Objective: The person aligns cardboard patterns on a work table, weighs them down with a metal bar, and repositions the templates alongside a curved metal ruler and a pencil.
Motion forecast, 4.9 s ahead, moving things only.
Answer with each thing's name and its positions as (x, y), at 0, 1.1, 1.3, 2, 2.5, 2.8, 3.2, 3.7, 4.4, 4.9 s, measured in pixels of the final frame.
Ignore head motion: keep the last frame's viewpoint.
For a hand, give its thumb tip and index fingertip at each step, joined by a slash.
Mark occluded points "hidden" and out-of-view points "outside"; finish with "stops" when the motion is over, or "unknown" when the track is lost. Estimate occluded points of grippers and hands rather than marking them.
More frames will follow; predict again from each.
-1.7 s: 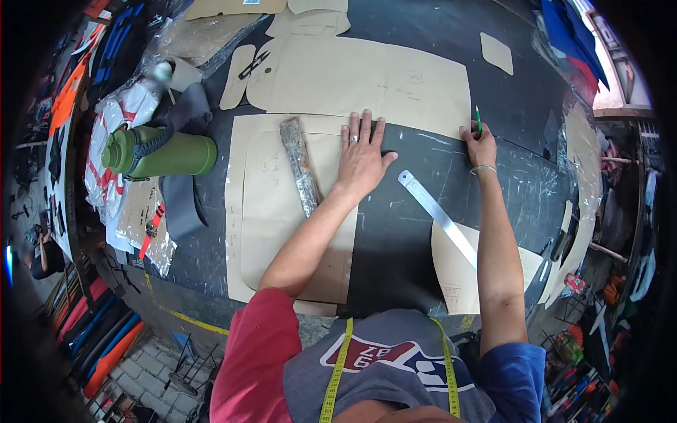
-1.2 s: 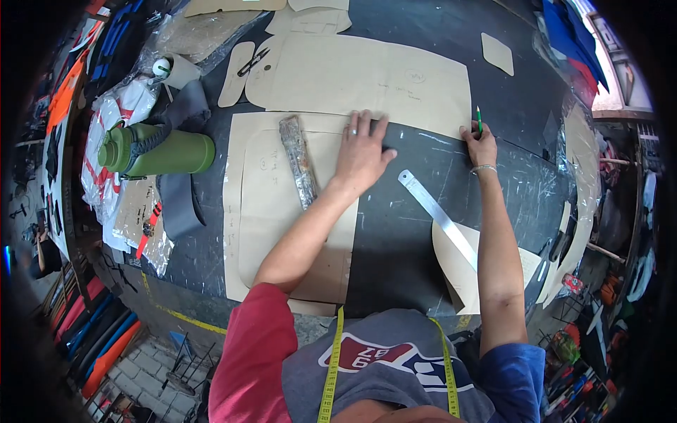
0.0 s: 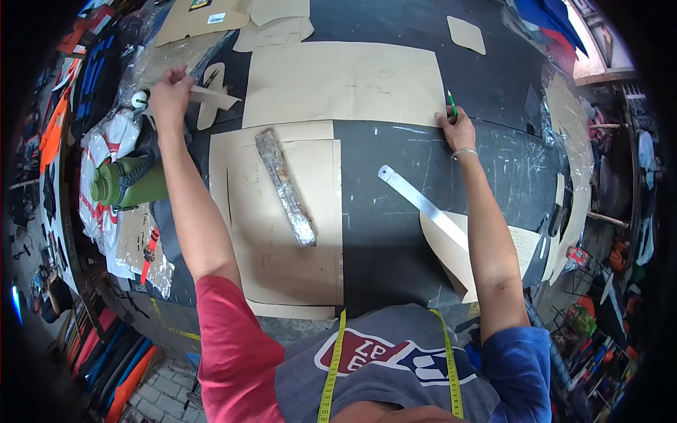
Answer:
green pencil: (452, 105) (452, 105) (453, 105) (453, 105) (453, 105) (452, 104) (453, 105) (452, 104) (486, 209) (495, 284)
small cardboard pattern with rounded corners: (209, 97) (293, 79) stops
left hand: (189, 78)/(183, 69) (277, 95)/(270, 85) (277, 100)/(269, 84) (275, 95)/(265, 81) (319, 141)/(307, 120) (323, 141)/(308, 119) (325, 140)/(311, 119) (326, 141)/(311, 118) (326, 140)/(314, 119) (407, 208)/(403, 184)

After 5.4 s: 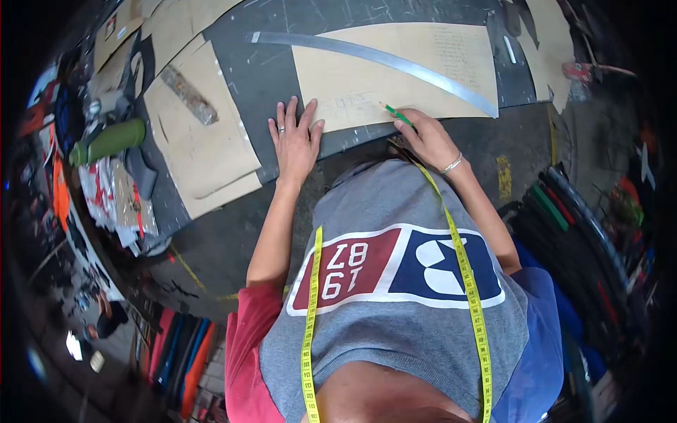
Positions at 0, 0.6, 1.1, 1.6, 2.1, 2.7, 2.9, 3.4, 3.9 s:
green pencil: (399, 115) (428, 158) (378, 160) (372, 157) (380, 158) (378, 153) (377, 153) (378, 153) (393, 277)
left hand: (322, 124)/(312, 103) (334, 131)/(311, 105) (320, 132)/(306, 107) (323, 132)/(304, 105) (321, 130)/(305, 104) (327, 134)/(306, 104) (325, 132)/(305, 104) (324, 132)/(304, 104) (328, 137)/(304, 105)
right hand: (399, 126)/(396, 114) (428, 160)/(424, 148) (374, 161)/(370, 145) (364, 162)/(361, 145) (372, 162)/(369, 144) (368, 162)/(365, 146) (367, 163)/(363, 147) (367, 165)/(364, 150) (369, 296)/(390, 278)

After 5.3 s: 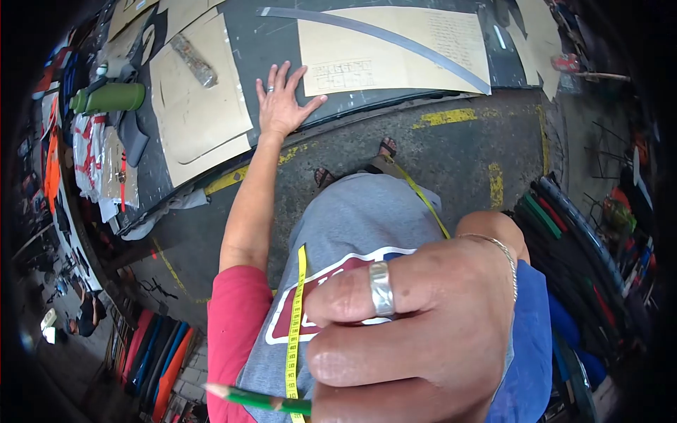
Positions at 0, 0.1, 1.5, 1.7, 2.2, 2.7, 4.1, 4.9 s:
green pencil: (277, 403) (271, 411) (369, 359) (390, 377) (420, 393) (369, 389) hidden hidden
right hand: (331, 381)/(350, 372) (320, 386)/(340, 377) (389, 359)/(450, 328) (399, 352)/(477, 332) (391, 366)/(421, 376) (354, 350)/(437, 343) (349, 391)/(378, 360) (346, 394)/(367, 367)

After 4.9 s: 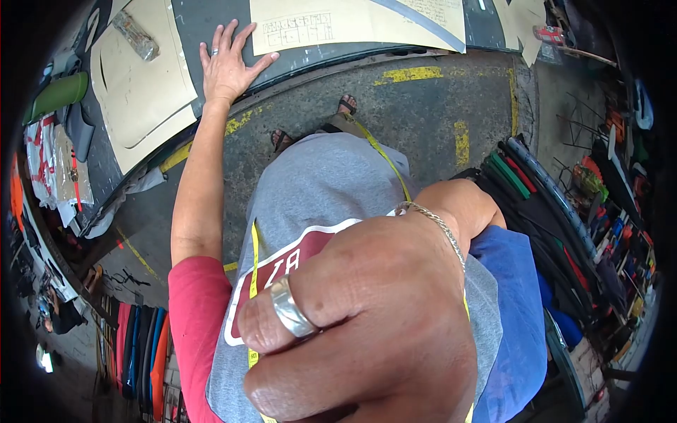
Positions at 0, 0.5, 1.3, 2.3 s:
green pencil: hidden hidden (363, 31) outside
right hand: (326, 412)/(345, 389) (323, 422)/(338, 402) (361, 52)/(346, 48) (440, 8)/outside

